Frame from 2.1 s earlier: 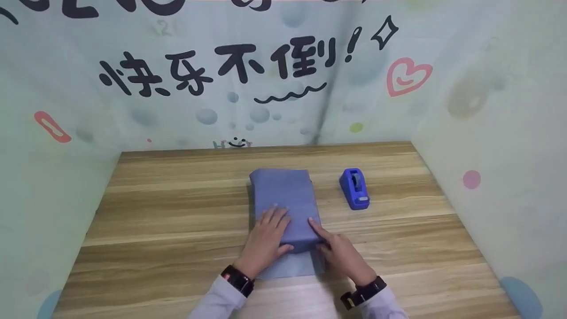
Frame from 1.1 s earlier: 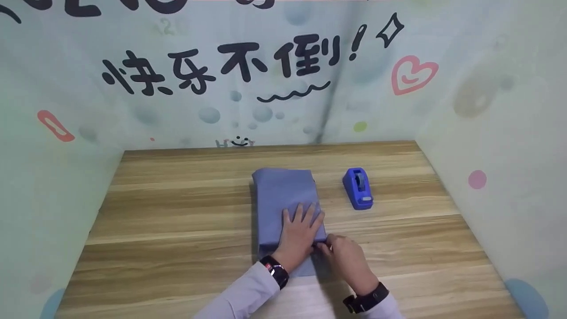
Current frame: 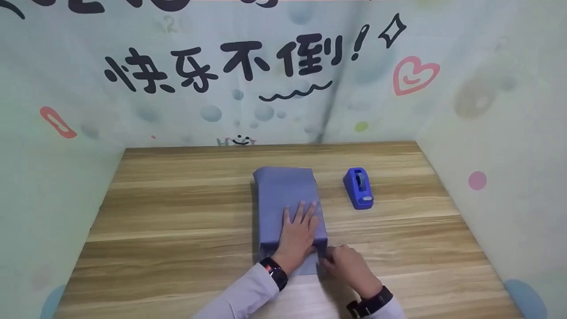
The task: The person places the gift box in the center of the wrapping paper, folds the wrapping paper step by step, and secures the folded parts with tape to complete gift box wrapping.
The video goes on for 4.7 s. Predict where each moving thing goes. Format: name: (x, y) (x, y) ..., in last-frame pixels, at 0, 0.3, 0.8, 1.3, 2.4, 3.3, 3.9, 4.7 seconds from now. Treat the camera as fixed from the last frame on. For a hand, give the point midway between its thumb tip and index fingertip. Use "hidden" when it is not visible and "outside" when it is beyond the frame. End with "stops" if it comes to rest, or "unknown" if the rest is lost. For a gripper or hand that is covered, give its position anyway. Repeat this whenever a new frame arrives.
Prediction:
right hand: (324, 257) (323, 255) (316, 252) (314, 253) (316, 246) (321, 251) (305, 273) (320, 242)

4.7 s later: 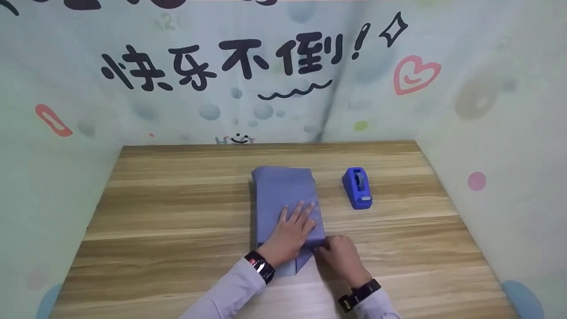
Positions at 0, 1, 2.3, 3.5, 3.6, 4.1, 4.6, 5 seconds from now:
left hand: (306, 225) (307, 220) (260, 245) (272, 251) (272, 251) (277, 255) (255, 251) (261, 258)
right hand: (318, 243) (306, 224) (288, 241) stops

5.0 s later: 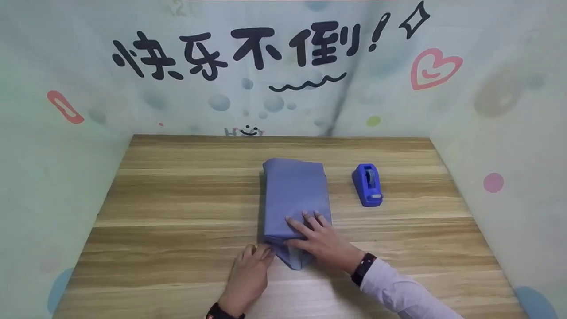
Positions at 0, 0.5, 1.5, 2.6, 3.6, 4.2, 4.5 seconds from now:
left hand: (267, 252) (280, 262) (282, 248) (282, 241) (289, 221) stops
right hand: (294, 237) (296, 237) (298, 238) (295, 226) (304, 210) (374, 189) (373, 188)

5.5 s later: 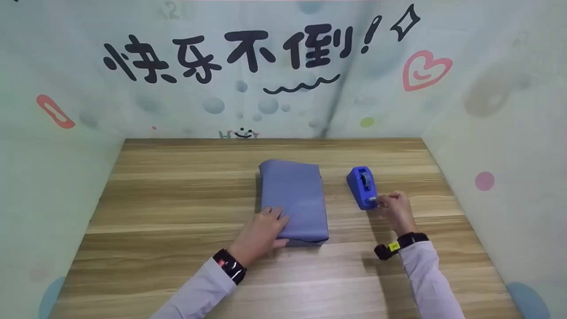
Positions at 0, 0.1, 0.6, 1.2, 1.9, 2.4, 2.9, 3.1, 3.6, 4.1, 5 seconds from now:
right hand: (381, 193) (382, 196) (374, 198) (379, 197) (378, 193) (376, 201) (335, 215) (306, 232) (295, 239) (296, 242) (294, 233)

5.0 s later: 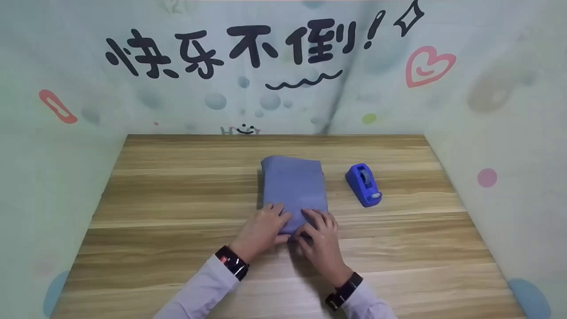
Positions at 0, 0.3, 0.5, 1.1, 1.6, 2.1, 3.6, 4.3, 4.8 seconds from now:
gift box in blue wrapping paper: (294, 198) (294, 198) (295, 198) (294, 199) (297, 195) (299, 215) stops
left hand: (288, 221) (289, 221) (290, 220) (264, 202) (265, 214) (266, 206) (287, 195) (321, 224) (321, 223)
right hand: (296, 229) (299, 223) (299, 219) (323, 206) (328, 213) (329, 206) (335, 188) (341, 160) (331, 203)

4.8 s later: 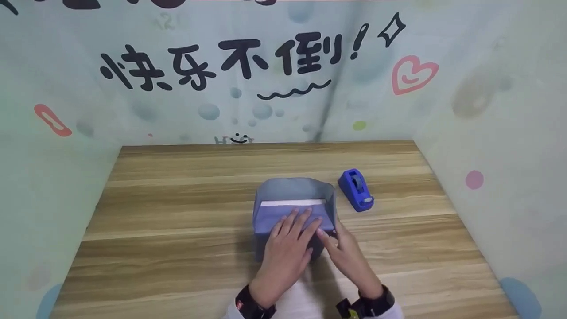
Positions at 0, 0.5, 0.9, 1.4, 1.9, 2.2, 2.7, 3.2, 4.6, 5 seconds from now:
left hand: (313, 228) (315, 229) (321, 230) (316, 223) (313, 219) (312, 220) (312, 220) (312, 220) (309, 224) (254, 228)
right hand: (323, 208) (318, 217) (323, 215) (318, 196) (323, 192) (326, 208) (323, 200) (319, 196) (313, 208) (311, 207)

